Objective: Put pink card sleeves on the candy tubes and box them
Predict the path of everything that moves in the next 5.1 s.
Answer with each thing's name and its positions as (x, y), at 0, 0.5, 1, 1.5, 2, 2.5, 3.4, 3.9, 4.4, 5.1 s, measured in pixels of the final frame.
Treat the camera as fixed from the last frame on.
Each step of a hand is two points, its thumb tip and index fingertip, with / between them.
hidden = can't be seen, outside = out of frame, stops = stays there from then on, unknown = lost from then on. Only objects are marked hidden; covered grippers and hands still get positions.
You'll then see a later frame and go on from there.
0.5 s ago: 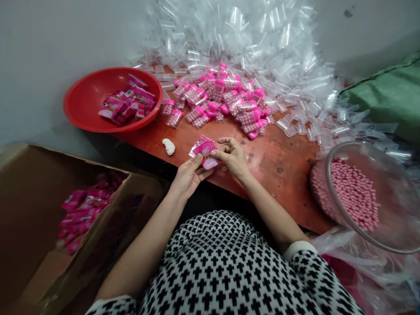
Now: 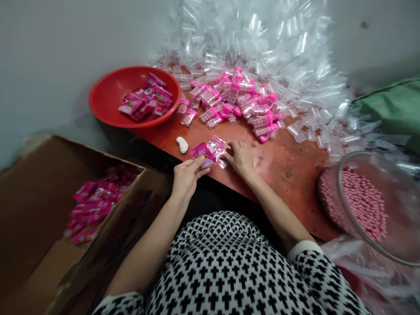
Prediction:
pink card sleeve: (201, 155) (199, 156) (207, 155) (219, 156) (224, 149) (227, 150) (226, 152) (221, 157) (214, 162) hidden
pink-capped candy tube: hidden (268, 121) (253, 145) (229, 169) (232, 168) (230, 169) (230, 169) (225, 169) (218, 172) hidden
left hand: (206, 154)/(203, 160) (203, 155)/(202, 160) (208, 149)/(209, 154) (220, 150)/(219, 155) (232, 158)/(229, 163) (234, 158)/(232, 166) (230, 161)/(228, 165) (229, 163)/(226, 168) (220, 166)/(219, 172) (198, 160)/(193, 148)
right hand: (224, 151)/(229, 146) (256, 117)/(272, 112) (252, 143)/(253, 143) (229, 171)/(233, 164) (232, 170)/(240, 164) (233, 167)/(242, 162) (230, 170)/(240, 168) (227, 174)/(236, 171) (224, 180)/(230, 172) (229, 169)/(232, 172)

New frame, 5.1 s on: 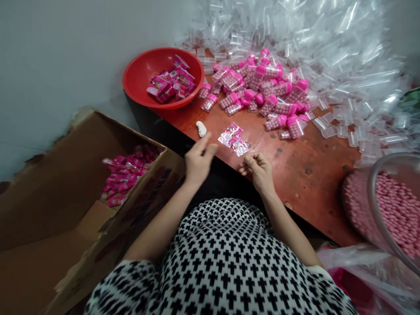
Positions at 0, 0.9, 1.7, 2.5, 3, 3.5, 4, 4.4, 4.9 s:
pink card sleeve: (240, 147) (247, 143) (230, 144) (244, 139) (246, 136) (239, 139) hidden hidden hidden
pink-capped candy tube: hidden hidden (271, 135) (248, 156) (248, 154) (242, 150) (115, 142) hidden hidden
left hand: (215, 143)/(211, 132) (248, 147)/(246, 152) (228, 139)/(229, 143) (249, 140)/(244, 148) (253, 146)/(247, 154) (246, 147)/(243, 152) (125, 142)/(160, 133) (232, 138)/(232, 133) (231, 137)/(233, 138)
right hand: (245, 155)/(247, 160) (250, 141)/(254, 138) (269, 134)/(267, 129) (248, 158)/(254, 152) (250, 157)/(258, 148) (248, 158)/(254, 149) (245, 152)/(246, 154) (248, 154)/(249, 156) (243, 143)/(244, 146)

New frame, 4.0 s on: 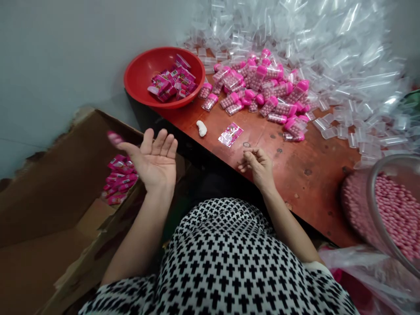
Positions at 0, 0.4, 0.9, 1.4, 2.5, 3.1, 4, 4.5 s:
pink card sleeve: (230, 134) (232, 133) (233, 136) (232, 135) (248, 147) (237, 142) (248, 137) (252, 137)
pink-capped candy tube: hidden hidden hidden hidden (293, 126) (257, 157) (249, 159) (251, 156)
left hand: (126, 140)/(161, 131) (233, 138)/(233, 133) (232, 137)/(234, 138) (232, 138)/(234, 133) (249, 148)/(244, 151) (235, 135)/(234, 140) (257, 146)/(249, 152) (260, 148)/(253, 156)
right hand: (245, 152)/(246, 154) (248, 153)/(249, 156) (243, 143)/(244, 146) (241, 145)/(243, 149) (276, 127)/(282, 123) (259, 160)/(260, 160) (249, 162)/(249, 161) (250, 160)/(252, 161)

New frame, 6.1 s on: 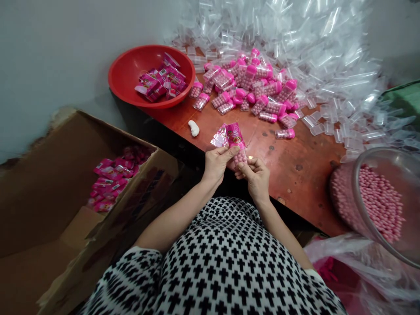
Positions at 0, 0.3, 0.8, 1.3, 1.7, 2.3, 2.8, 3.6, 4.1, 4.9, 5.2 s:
pink card sleeve: (234, 136) (233, 138) (231, 150) hidden hidden hidden hidden hidden hidden hidden hidden
pink card sleeve: hidden hidden (222, 135) (222, 135) (222, 135) (229, 134) (241, 146) (230, 143) (238, 143) (247, 136) (250, 141)
pink-capped candy tube: (285, 134) (285, 134) (285, 134) (285, 134) (285, 134) (285, 134) (285, 134) (263, 146) (244, 157) (245, 155) (247, 155)
left hand: (242, 146)/(237, 153) (240, 146)/(238, 155) (242, 161)/(240, 167) (168, 130)/(161, 121) (202, 134)/(198, 127) (225, 137)/(227, 136) (237, 147)/(233, 150) (229, 136)/(229, 140) (239, 136)/(237, 143) (251, 144)/(246, 149) (253, 151)/(248, 155)
right hand: (238, 162)/(244, 163) (237, 164)/(242, 166) (233, 166)/(244, 166) (233, 156)/(239, 162) (238, 157)/(242, 164) (236, 143)/(241, 143) (236, 140)/(241, 138) unknown

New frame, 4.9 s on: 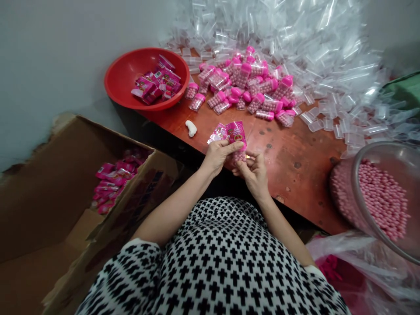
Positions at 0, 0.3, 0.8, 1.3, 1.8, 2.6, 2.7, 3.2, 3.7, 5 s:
pink card sleeve: (236, 136) (240, 140) (228, 146) hidden hidden hidden hidden hidden hidden hidden
pink-capped candy tube: (240, 155) (241, 154) (231, 151) hidden hidden hidden hidden hidden hidden hidden
pink card sleeve: (218, 134) (218, 134) (218, 134) (218, 134) (221, 134) (226, 141) (225, 140) (228, 142) (228, 140) (238, 138)
pink-capped candy tube: hidden hidden hidden hidden hidden (289, 116) (287, 115) (239, 153) stops
left hand: (245, 144)/(241, 148) (246, 150)/(243, 154) (232, 153)/(230, 160) (217, 140)/(213, 130) (221, 137)/(223, 135) (229, 140)/(226, 143) (225, 137)/(224, 140) (225, 133)/(226, 137) (225, 131)/(228, 138) (246, 147)/(242, 154)
right hand: (238, 161)/(246, 155) (240, 160)/(247, 156) (230, 159)/(243, 155) (233, 154)/(237, 160) (232, 139)/(236, 142) (284, 120)/(284, 117) (289, 121)/(287, 121) (238, 158)/(237, 165) (240, 157)/(238, 164) (241, 155)/(238, 163)

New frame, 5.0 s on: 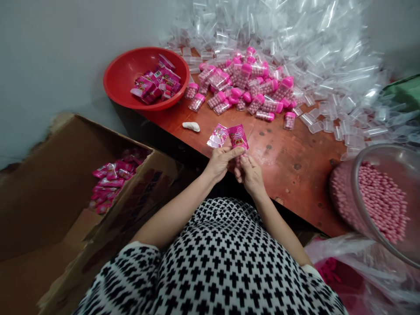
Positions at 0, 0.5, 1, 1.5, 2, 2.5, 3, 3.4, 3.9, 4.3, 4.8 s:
pink card sleeve: (238, 138) (232, 146) (91, 175) hidden hidden hidden hidden hidden hidden hidden hidden
pink-capped candy tube: (241, 155) (235, 153) (85, 173) hidden hidden hidden hidden hidden hidden hidden hidden
pink card sleeve: (218, 136) (218, 136) (218, 136) (220, 134) (232, 143) (224, 141) (231, 140) (234, 135) (232, 134) (227, 142) hidden
pink-capped candy tube: (289, 121) (289, 121) (289, 121) (289, 121) (289, 121) (288, 123) (239, 154) (239, 154) (236, 152) (230, 149) hidden
left hand: (246, 148)/(241, 155) (241, 154)/(236, 162) (195, 135)/(192, 128) (221, 138)/(223, 134) (235, 144)/(231, 148) (224, 134)/(223, 139) (232, 133)/(230, 142) (243, 142)/(236, 147) (241, 143)/(237, 149) (233, 151)/(232, 156) (212, 136)/(208, 129)
right hand: (240, 156)/(237, 164) (238, 157)/(244, 155) (238, 151)/(239, 158) (233, 140)/(237, 140) (239, 135)/(242, 131) (285, 125)/(284, 129) (237, 155)/(235, 162) (236, 157)/(236, 161) (240, 155)/(239, 153) (235, 153)/(240, 150) (236, 151)/(239, 157)

